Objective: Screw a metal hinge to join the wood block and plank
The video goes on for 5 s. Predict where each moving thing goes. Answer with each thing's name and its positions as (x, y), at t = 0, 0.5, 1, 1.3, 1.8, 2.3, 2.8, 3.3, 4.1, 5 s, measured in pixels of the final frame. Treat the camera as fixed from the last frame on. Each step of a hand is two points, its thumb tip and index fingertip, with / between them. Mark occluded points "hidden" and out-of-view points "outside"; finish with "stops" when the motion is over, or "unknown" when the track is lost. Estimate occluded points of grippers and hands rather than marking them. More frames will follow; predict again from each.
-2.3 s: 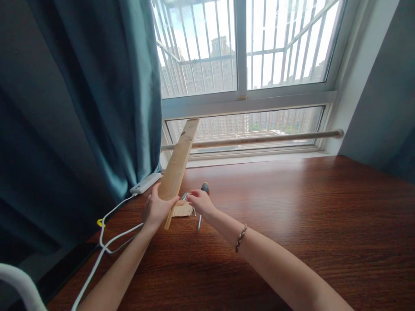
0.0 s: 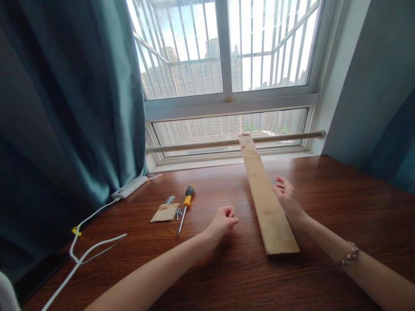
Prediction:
black and yellow screwdriver: (187, 203) (187, 203) (187, 203) (187, 203) (187, 203) (187, 201) (199, 200) (239, 249) (296, 206) (298, 206)
left hand: (243, 220)/(231, 219) (240, 256)/(234, 265) (240, 272)/(232, 279) (238, 275)/(229, 278) (196, 202)/(190, 205) (193, 201)/(184, 203) (204, 196)/(200, 207) (245, 270)/(239, 268) (257, 237)/(258, 235) (265, 225)/(258, 223)
right hand: (272, 186)/(273, 179) (238, 274)/(247, 278) (234, 281)/(245, 290) (231, 282)/(242, 291) (231, 287)/(247, 293) (233, 284)/(245, 292) (233, 268)/(236, 277) (242, 236)/(235, 241) (289, 200)/(290, 199) (292, 202)/(292, 197)

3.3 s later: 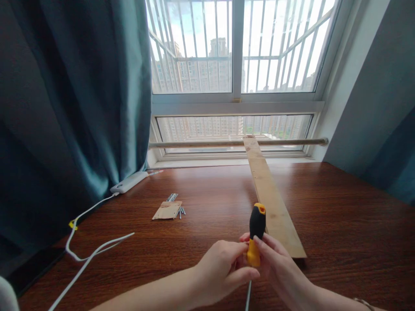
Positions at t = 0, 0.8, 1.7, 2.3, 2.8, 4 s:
black and yellow screwdriver: (254, 252) (301, 210) (302, 210) (304, 214) stops
bunch of silver screws: (182, 211) (182, 211) (182, 211) (182, 211) (180, 217) (187, 217)
left hand: (258, 273)/(250, 271) (264, 240)/(264, 238) (274, 229)/(264, 226) (183, 223)/(184, 201) (173, 214)/(173, 200) (171, 201)/(167, 202)
right hand: (255, 239)/(246, 244) (293, 204)/(293, 203) (296, 207)/(296, 201) (256, 193)/(259, 192) (177, 211)/(184, 206) (187, 216)/(187, 211)

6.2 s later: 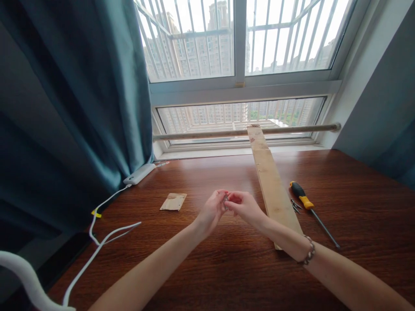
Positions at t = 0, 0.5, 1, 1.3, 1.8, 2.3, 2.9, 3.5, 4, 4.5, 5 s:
small flat wood block: (173, 202) (177, 202) (202, 185) (222, 171) (247, 162) (248, 165) (245, 165) stops
small metal hinge: (225, 200) (239, 192) (258, 166) (267, 153) (262, 161) (258, 166) stops
left hand: (225, 191)/(228, 195) (182, 196)/(170, 192) unknown
right hand: (225, 202)/(228, 205) (240, 197)/(241, 190) unknown

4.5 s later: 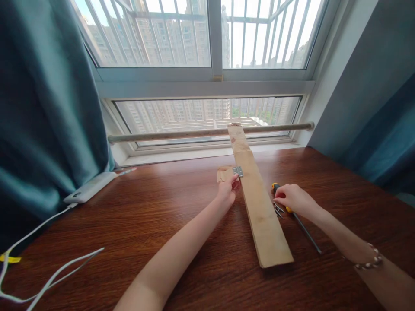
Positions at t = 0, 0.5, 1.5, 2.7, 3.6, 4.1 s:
black and yellow screwdriver: (290, 210) (290, 210) (290, 210) (290, 210) (289, 206) (287, 139)
right hand: (274, 197)/(277, 200) (278, 202)/(277, 203) (244, 164)/(242, 163) (241, 166)/(238, 170) (276, 195)/(282, 192) (298, 130)/(298, 135)

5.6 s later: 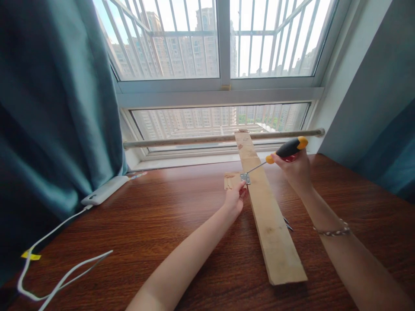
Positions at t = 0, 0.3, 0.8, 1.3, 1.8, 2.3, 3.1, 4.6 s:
black and yellow screwdriver: (272, 159) (268, 161) (271, 161) (298, 164) (290, 186) stops
right hand: (273, 155)/(283, 150) (267, 157)/(273, 151) (266, 157)/(275, 160) (289, 155)/(296, 156) (281, 178)/(286, 177) (281, 182)/(286, 179) (282, 212)/(278, 207) (246, 175)/(240, 177)

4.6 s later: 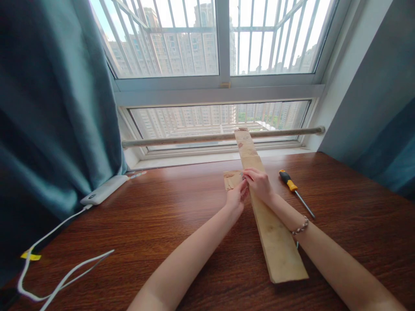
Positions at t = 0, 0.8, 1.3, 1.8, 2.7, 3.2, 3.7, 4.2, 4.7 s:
black and yellow screwdriver: (292, 186) (292, 186) (292, 188) (295, 163) (273, 160) (270, 160) (280, 177) (285, 186) (285, 187)
right hand: (246, 174)/(240, 176) (245, 174)/(241, 176) (284, 184)/(290, 179) (289, 162)/(293, 164) (268, 157)/(272, 159) (267, 162)/(269, 158) unknown

